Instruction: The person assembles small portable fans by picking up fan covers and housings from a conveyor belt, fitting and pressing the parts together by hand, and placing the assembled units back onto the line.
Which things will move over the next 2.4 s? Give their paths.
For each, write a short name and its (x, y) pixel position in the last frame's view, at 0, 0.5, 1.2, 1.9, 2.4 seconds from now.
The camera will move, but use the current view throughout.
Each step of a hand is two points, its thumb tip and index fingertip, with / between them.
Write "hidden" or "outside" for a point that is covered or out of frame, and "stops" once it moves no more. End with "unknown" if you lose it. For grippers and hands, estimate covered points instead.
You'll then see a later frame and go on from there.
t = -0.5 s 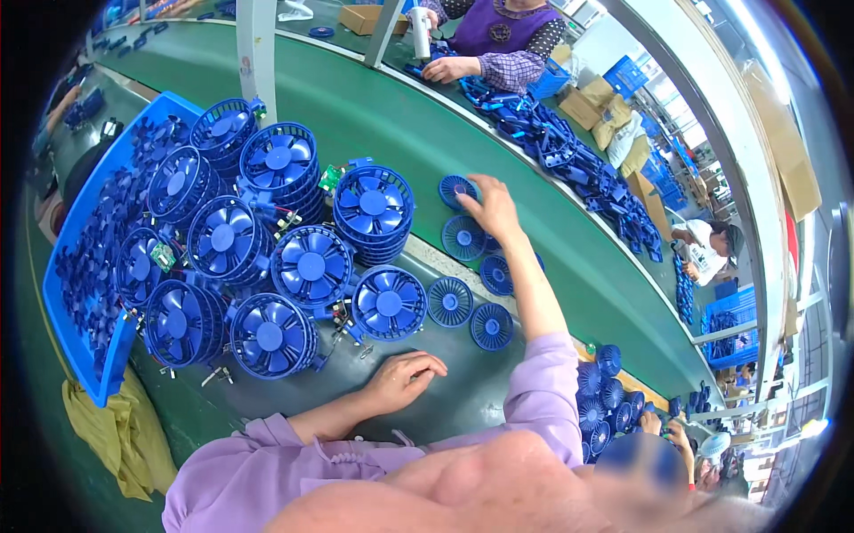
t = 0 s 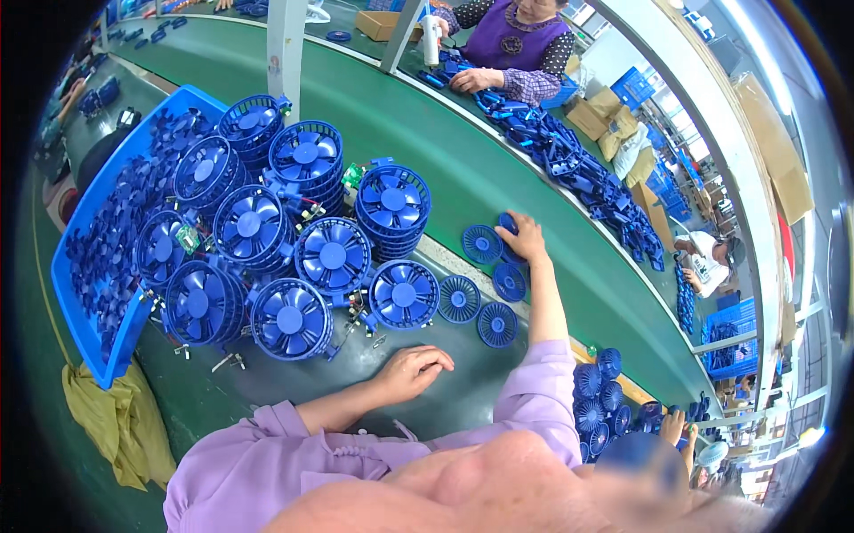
round blue fan cover: (510, 224) (528, 247) (566, 298) (566, 298) (578, 300)
round blue fan cover: (480, 244) (478, 245) (484, 293) (488, 318) (489, 320)
round blue fan cover: (508, 281) (504, 299) (495, 343) stops
round blue fan cover: (515, 252) (485, 286) (454, 307) stops
right hand: (497, 231)/(510, 211) (495, 248)/(490, 234) (470, 307)/(477, 273) (473, 334)/(484, 297) (558, 299)/(584, 289)

